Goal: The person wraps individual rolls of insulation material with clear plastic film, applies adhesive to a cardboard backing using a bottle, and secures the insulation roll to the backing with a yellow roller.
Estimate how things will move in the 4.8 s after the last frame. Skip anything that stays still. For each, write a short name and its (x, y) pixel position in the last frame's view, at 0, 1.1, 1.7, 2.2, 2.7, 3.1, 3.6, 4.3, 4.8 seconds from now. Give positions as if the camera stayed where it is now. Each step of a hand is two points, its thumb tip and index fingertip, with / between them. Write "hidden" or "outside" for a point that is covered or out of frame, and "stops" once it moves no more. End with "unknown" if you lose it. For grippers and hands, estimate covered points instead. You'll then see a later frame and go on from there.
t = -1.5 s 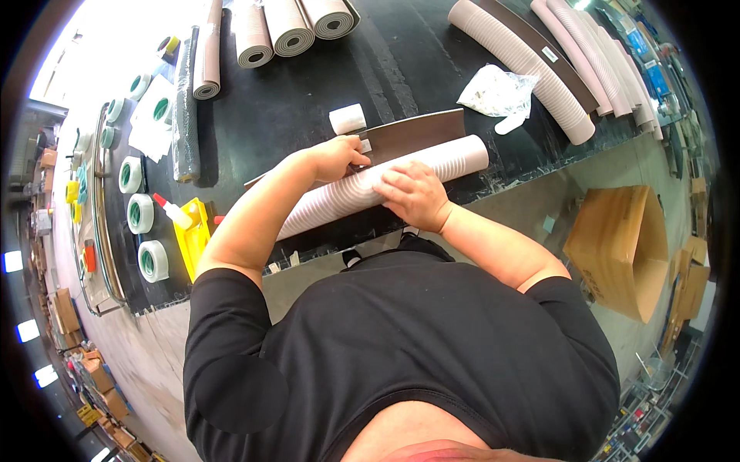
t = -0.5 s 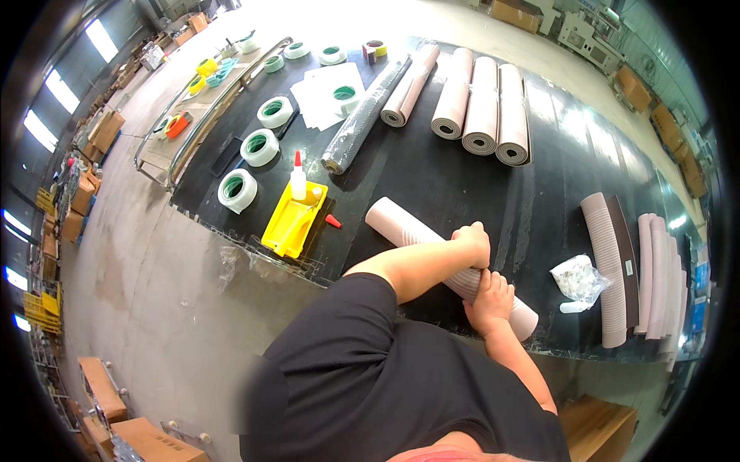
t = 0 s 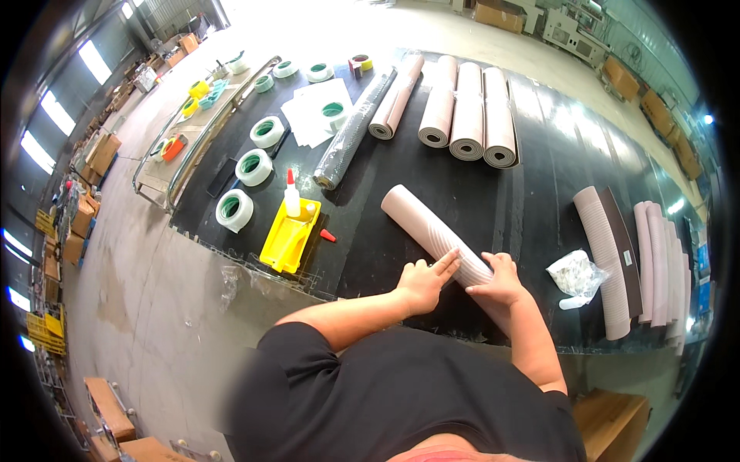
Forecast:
pink ribbed insulation roll: (457, 256) (458, 256) (494, 261) (500, 262) (486, 272) (493, 267) (502, 252) (543, 169) (416, 99)
small roll of clear plastic film: hidden hidden (449, 288) (434, 296) (449, 288) (459, 295) (457, 309) (395, 253) (399, 255)
left hand: (435, 289)/(453, 260) (439, 293)/(462, 264) (450, 300)/(457, 250) (454, 292)/(451, 259) (468, 284)/(459, 279) (477, 274)/(475, 281) (476, 304)/(472, 304) (407, 235)/(399, 240) (407, 238)/(401, 243)
right hand: (471, 289)/(485, 261) (467, 297)/(487, 265) (481, 297)/(511, 267) (496, 300)/(525, 274) (509, 286)/(527, 264) (467, 265)/(493, 245) (495, 239)/(506, 231) (527, 165)/(544, 158) (423, 88)/(446, 80)

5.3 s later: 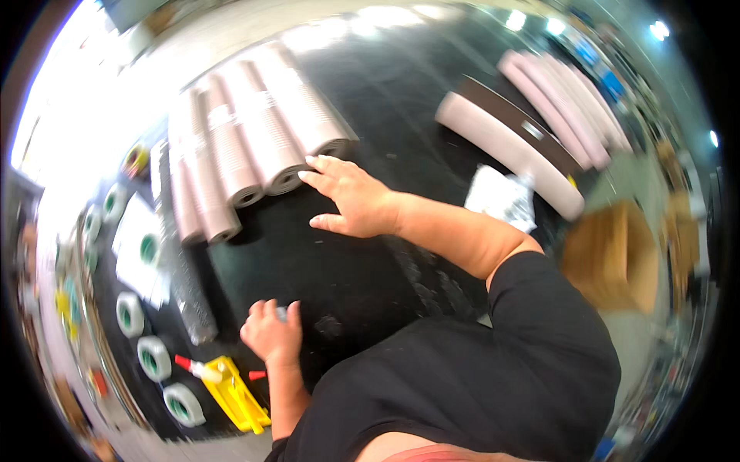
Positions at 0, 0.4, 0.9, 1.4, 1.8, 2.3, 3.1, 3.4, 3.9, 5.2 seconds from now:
pink ribbed insulation roll: (515, 148) (515, 148) (514, 150) (519, 89) (346, 247) (386, 328) (385, 327) (385, 327) (374, 317) (362, 292)
small roll of clear plastic film: (279, 314) (278, 321) (277, 328) (280, 321) (247, 385) (283, 396) (377, 302) (375, 306) (324, 243) (322, 244)
left hand: (292, 308)/(274, 305) (287, 322)/(261, 300) (296, 340)/(270, 315) (288, 330)/(264, 310) (251, 377)/(213, 387) (289, 389)/(243, 396) (352, 312)/(352, 271) (354, 305)/(361, 283) (321, 245)/(316, 235) (336, 271)/(340, 257)
right hand: (318, 220)/(308, 171) (551, 180)/(561, 157) (535, 190)/(541, 151) (561, 125)/(566, 87) (427, 235)/(415, 219) (430, 316)/(411, 289) (399, 301)/(397, 302) (394, 309)/(397, 309) (375, 302)/(377, 300) (352, 282)/(346, 266)

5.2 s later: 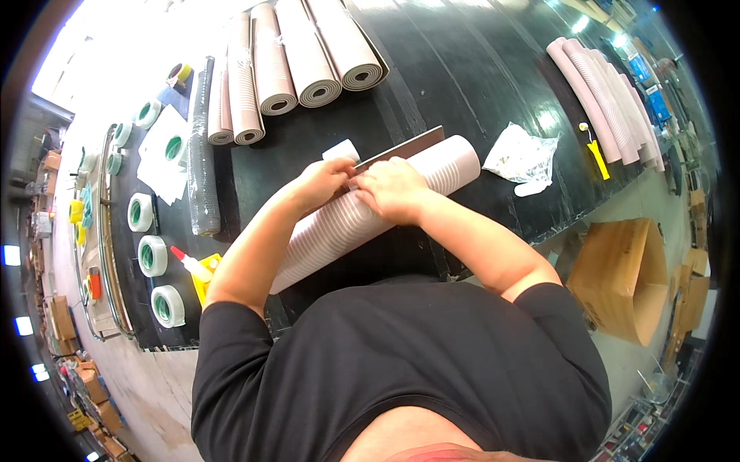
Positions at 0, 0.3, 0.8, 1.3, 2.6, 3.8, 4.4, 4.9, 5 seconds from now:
pink ribbed insulation roll: (370, 210) (358, 193) (361, 214) (358, 215) (377, 244) (379, 242) (384, 225) (415, 188) (410, 185)
small roll of clear plastic film: (341, 154) (341, 154) (332, 200) (323, 251) (350, 285) (355, 300) (338, 291) (382, 260) (376, 262)
left hand: (349, 183)/(356, 172) (345, 233)/(340, 181) (371, 180)/(339, 164) (326, 248)/(328, 209) (343, 274)/(346, 236) (344, 287)/(333, 244) (339, 277)/(316, 230) (377, 223)/(370, 213) (374, 223)/(369, 217)
right hand: (361, 195)/(359, 179) (353, 168)/(366, 153) (384, 222)/(369, 195) (382, 245)/(389, 199) (389, 270)/(391, 213) (400, 283)/(397, 212) (400, 268)/(404, 200) (425, 228)/(425, 178) (425, 229)/(427, 173)

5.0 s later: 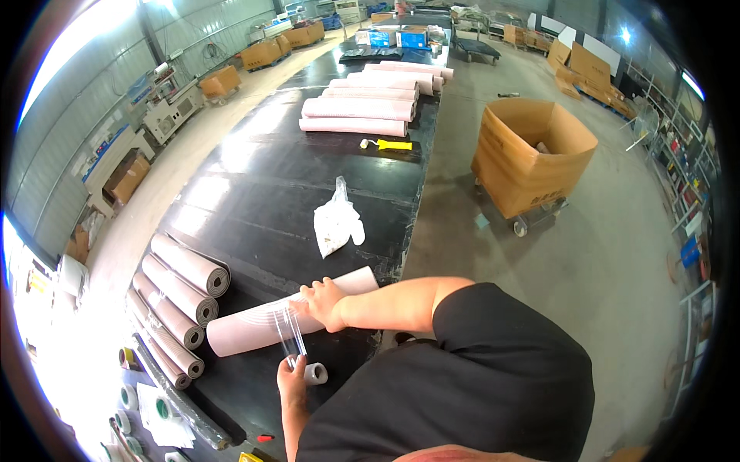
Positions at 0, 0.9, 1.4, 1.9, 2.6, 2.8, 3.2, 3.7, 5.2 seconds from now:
pink ribbed insulation roll: (291, 315) (289, 307) (288, 306) (211, 217) (220, 213) stops
pink ribbed insulation roll: (358, 109) (358, 109) (358, 109) (358, 109) (358, 109) (358, 109) (358, 109) (363, 107) (276, 157)
small roll of clear plastic film: (313, 374) (308, 394) (283, 403) (273, 371) (250, 387) stops
left hand: (303, 355)/(301, 355) (315, 380)/(315, 379) (284, 387)/(287, 389) (274, 383)/(276, 384) (257, 391)/(250, 393) (257, 381)/(234, 377) (258, 383)/(232, 381) (283, 376)/(259, 380) (345, 243)/(262, 252)
right hand: (330, 328)/(294, 299) (288, 313)/(290, 282) (317, 326)/(292, 274) (218, 243)/(212, 211) (268, 187)/(270, 162) (355, 171)/(362, 147) (413, 130)/(423, 131) (396, 125)/(413, 115) (221, 46)/(210, 41)

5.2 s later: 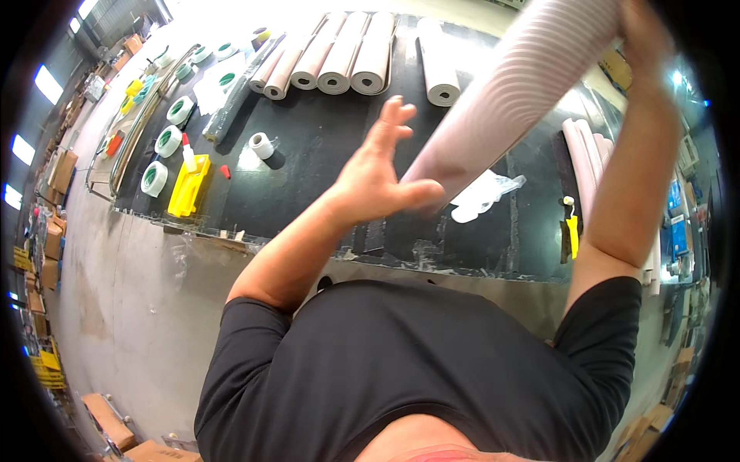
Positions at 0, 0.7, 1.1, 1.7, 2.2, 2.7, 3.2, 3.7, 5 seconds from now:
pink ribbed insulation roll: (515, 92) (349, 186) (339, 179) (331, 182) (336, 182) (340, 178) (336, 177) (335, 176) (342, 182)
clear plastic bag of white labels: (486, 189) (486, 189) (486, 189) (486, 189) (486, 189) (478, 152) (452, 157) (456, 165) (460, 161)
left hand: (434, 191)/(393, 101) (347, 207)/(350, 193) (339, 202)/(322, 163) (357, 199)/(371, 187) (354, 197)/(376, 188) (354, 200)/(376, 187) (355, 200)/(376, 188) (352, 199)/(374, 188) (361, 205)/(376, 194)
right hand: outside (342, 174)/(377, 159) (329, 166)/(366, 151) (361, 219)/(359, 205) (503, 199)/(515, 199) (495, 149)/(490, 144) (482, 153)/(485, 147) (462, 172)/(461, 164) (406, 167)/(395, 166)

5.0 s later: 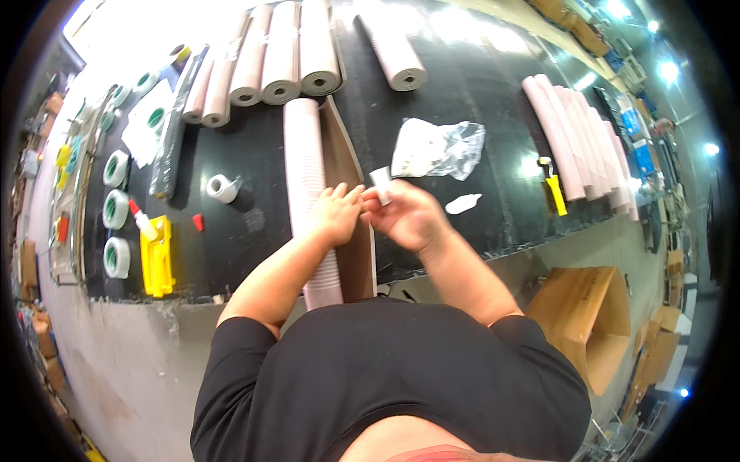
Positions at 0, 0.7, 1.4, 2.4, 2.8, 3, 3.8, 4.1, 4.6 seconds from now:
pink ribbed insulation roll: (314, 203) (298, 206) stops
small white glue bottle: (462, 203) (462, 203) (462, 203) (462, 203) (466, 203) (355, 209) (347, 210) (351, 197) (362, 182)
small white label: (382, 185) (367, 193) (354, 200) (350, 197) (353, 190) (360, 181) (352, 168) (338, 168) (356, 160)
left hand: (346, 225)/(356, 207) (333, 220)/(350, 197) (354, 205)/(351, 205) (347, 195)/(346, 191) (352, 187)/(350, 188) (357, 181)/(354, 184) (350, 170)/(351, 171) (335, 168)/(336, 171) (353, 160)/(352, 164)
right hand: (395, 184)/(384, 186) (335, 216)/(340, 215) (344, 212)/(342, 207) (433, 226)/(462, 217) (448, 205)/(454, 202) (353, 230)/(355, 202) (359, 219)/(349, 210) (367, 199)/(356, 193) (372, 182)/(365, 177)

